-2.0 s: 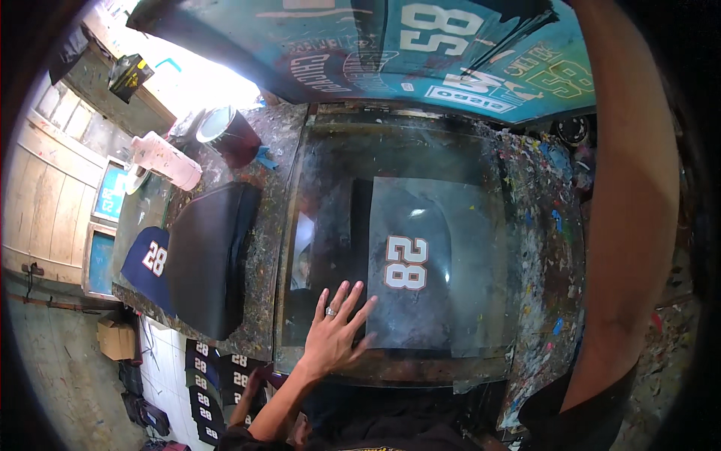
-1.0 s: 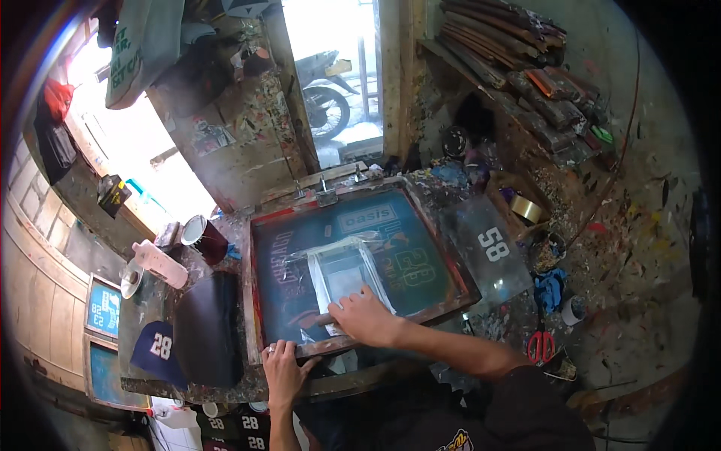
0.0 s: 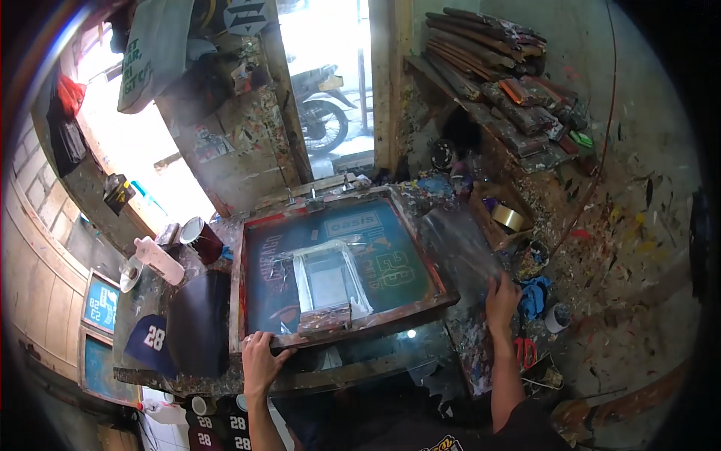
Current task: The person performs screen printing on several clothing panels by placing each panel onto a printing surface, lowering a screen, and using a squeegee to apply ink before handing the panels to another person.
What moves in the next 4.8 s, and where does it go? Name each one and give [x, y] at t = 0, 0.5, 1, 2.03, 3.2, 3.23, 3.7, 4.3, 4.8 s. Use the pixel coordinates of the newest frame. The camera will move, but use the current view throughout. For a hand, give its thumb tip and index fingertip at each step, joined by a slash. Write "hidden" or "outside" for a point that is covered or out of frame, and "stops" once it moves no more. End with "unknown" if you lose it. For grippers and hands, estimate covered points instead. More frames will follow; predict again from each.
wooden screen printing frame with teal mesh: [335, 267] [337, 271] [333, 271] [318, 270] [286, 194] [269, 196] [267, 181] [264, 162] [273, 161]
small wooden squeegee: [324, 320] [324, 320] [324, 320] [341, 307] hidden hidden hidden hidden hidden
translucent film sheet with number 28: [464, 248] [477, 238] [457, 249] [443, 249] hidden hidden hidden [342, 295] [356, 295]
black fabric panel with number 28: hidden hidden hidden hidden [307, 297] [305, 298] [263, 441] [263, 423] hidden
left hand: [291, 352]/[273, 338] [291, 352]/[274, 338] [293, 357]/[276, 345] [307, 359]/[291, 347] [292, 264]/[252, 252] [302, 289]/[265, 279] outside [440, 327]/[438, 297] [314, 353]/[309, 330]
right hand: [491, 280]/[500, 270] [523, 258]/[524, 257] [507, 269]/[494, 284] [349, 303]/[344, 298] [291, 149]/[312, 145] [291, 149]/[312, 145] unknown

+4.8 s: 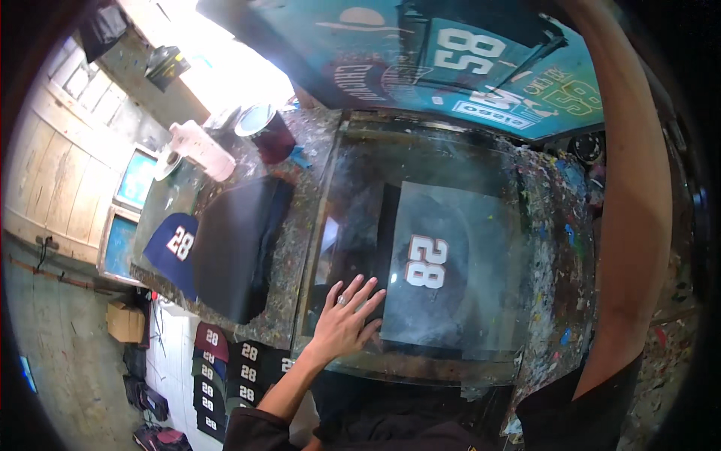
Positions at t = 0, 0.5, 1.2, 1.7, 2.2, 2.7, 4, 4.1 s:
wooden screen printing frame with teal mesh: [434, 59] [440, 55] [442, 54] [486, 81] [448, 229] [426, 223] [419, 218] [420, 219]
small wooden squeegee: hidden hidden hidden hidden [424, 273] [427, 246] [431, 283] [429, 284]
translucent film sheet with number 28: [448, 267] [448, 267] [448, 267] [530, 266] [578, 276] stops
left hand: [377, 322]/[383, 293] [380, 331]/[392, 299] [384, 335]/[394, 301] [479, 272]/[477, 241] [351, 321]/[338, 306] [362, 328]/[348, 311] [371, 347]/[359, 324] [370, 345]/[358, 321]
right hand: outside outside outside outside [418, 287]/[423, 276] [434, 250]/[431, 239] [439, 276]/[435, 267] [440, 274]/[437, 265]

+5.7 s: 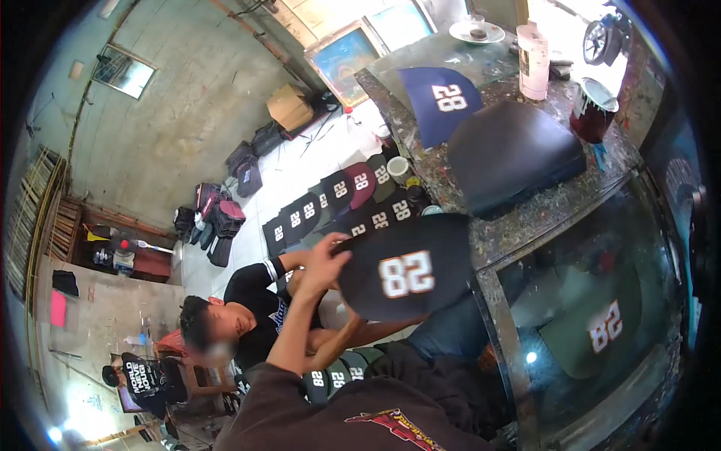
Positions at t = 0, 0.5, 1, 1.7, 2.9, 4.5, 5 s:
translucent film sheet with number 28: hidden [615, 354] [597, 346] [597, 346] [620, 399] hidden [617, 346]
green fabric panel with number 28: [597, 325] [597, 325] [596, 322] [597, 322] [602, 320] [602, 320] [490, 307]
left hand: [351, 255]/[351, 239] [540, 446]/[580, 437] [531, 333]/[563, 317] [532, 337]/[562, 318] [604, 402]/[618, 386] [624, 300]/[623, 253] [429, 273]/[441, 259]

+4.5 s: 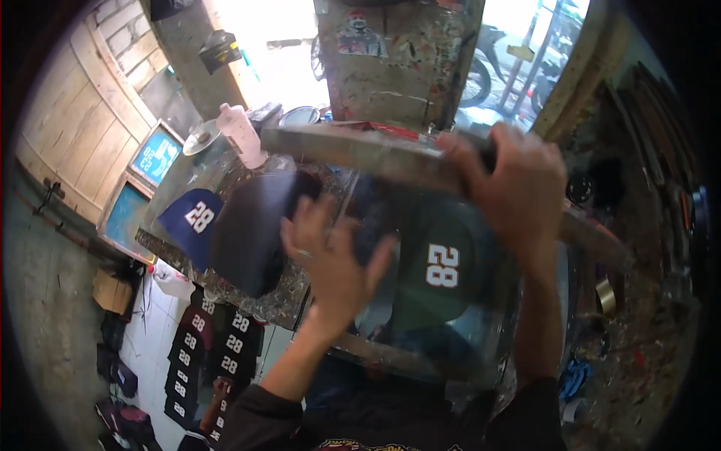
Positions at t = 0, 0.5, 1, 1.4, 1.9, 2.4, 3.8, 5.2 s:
wooden screen printing frame with teal mesh: [445, 169] [445, 131] [443, 105] [442, 91] [448, 89] [450, 88] [459, 94] [417, 240]
green fabric panel with number 28: [439, 267] [308, 353] [205, 381] [205, 381] [205, 381] [205, 381] hidden hidden
black fabric panel with number 28: hidden hidden hidden [241, 220] [306, 307] [399, 275] [416, 271] hidden
left hand: [387, 251]/[345, 230] [265, 364]/[263, 348] [259, 274]/[247, 265] [253, 229]/[250, 222] [266, 298]/[269, 298] [361, 266]/[361, 269] [367, 307]/[373, 299] [350, 324]/[334, 307]

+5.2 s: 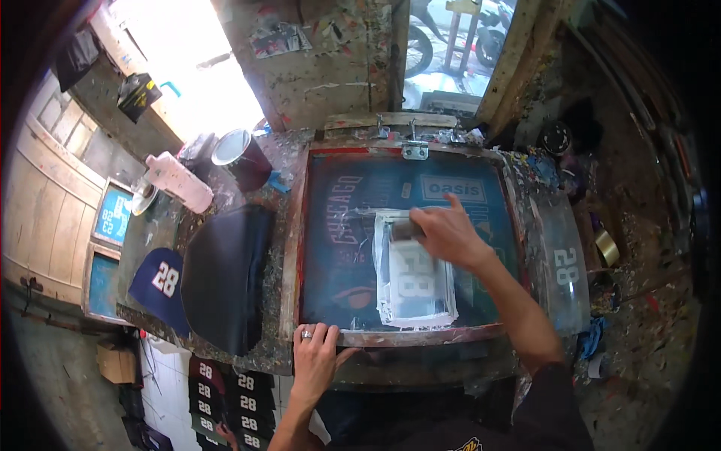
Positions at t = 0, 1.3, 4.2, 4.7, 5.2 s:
wooden screen printing frame with teal mesh: [406, 242] [424, 68] [416, 80] [421, 236] [405, 241]
small wooden squeegee: [412, 230] hidden hidden [418, 282] [410, 240]
translucent film sheet with number 28: [561, 265] hidden [423, 274] [563, 276] [563, 276]
left hand: [356, 349]/[335, 336] [268, 391]/[258, 382] [449, 338]/[440, 305] [334, 330]/[322, 310] [352, 347]/[337, 333]
right hand: [423, 236]/[419, 231] outside/[446, 9] outside [406, 289]/[426, 271] [421, 245]/[414, 237]

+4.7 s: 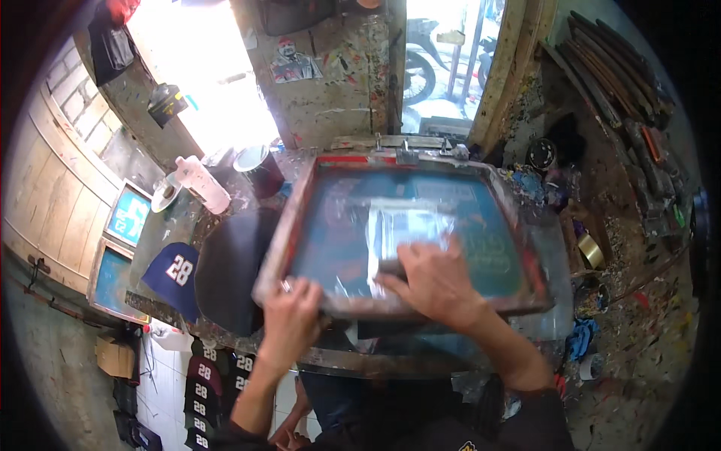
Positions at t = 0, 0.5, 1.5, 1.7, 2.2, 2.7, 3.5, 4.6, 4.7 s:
wooden screen printing frame with teal mesh: [400, 231] [393, 244] [400, 238] [390, 215] [396, 115] [390, 109] [392, 108] [395, 244] [395, 245]
small wooden squeegee: [397, 268] [397, 243] [400, 300] [406, 239] hidden hidden hidden [403, 310] [404, 312]
black fabric panel with number 28: [398, 270] [398, 270] [398, 270] [398, 270] [293, 379] [259, 396] [259, 396] hidden hidden
left hand: [326, 315]/[316, 294] [344, 339]/[330, 325] [335, 328]/[317, 312] [328, 277]/[302, 251] [235, 386]/[228, 377] [374, 336]/[375, 301] unknown
right hand: [386, 273]/[404, 260] [407, 248]/[401, 241] [392, 309]/[404, 291] [383, 249]/[420, 233] [368, 23]/[399, 23] [360, 22]/[382, 21] [368, 21]/[379, 19] [409, 310]/[408, 303] [411, 310]/[409, 304]

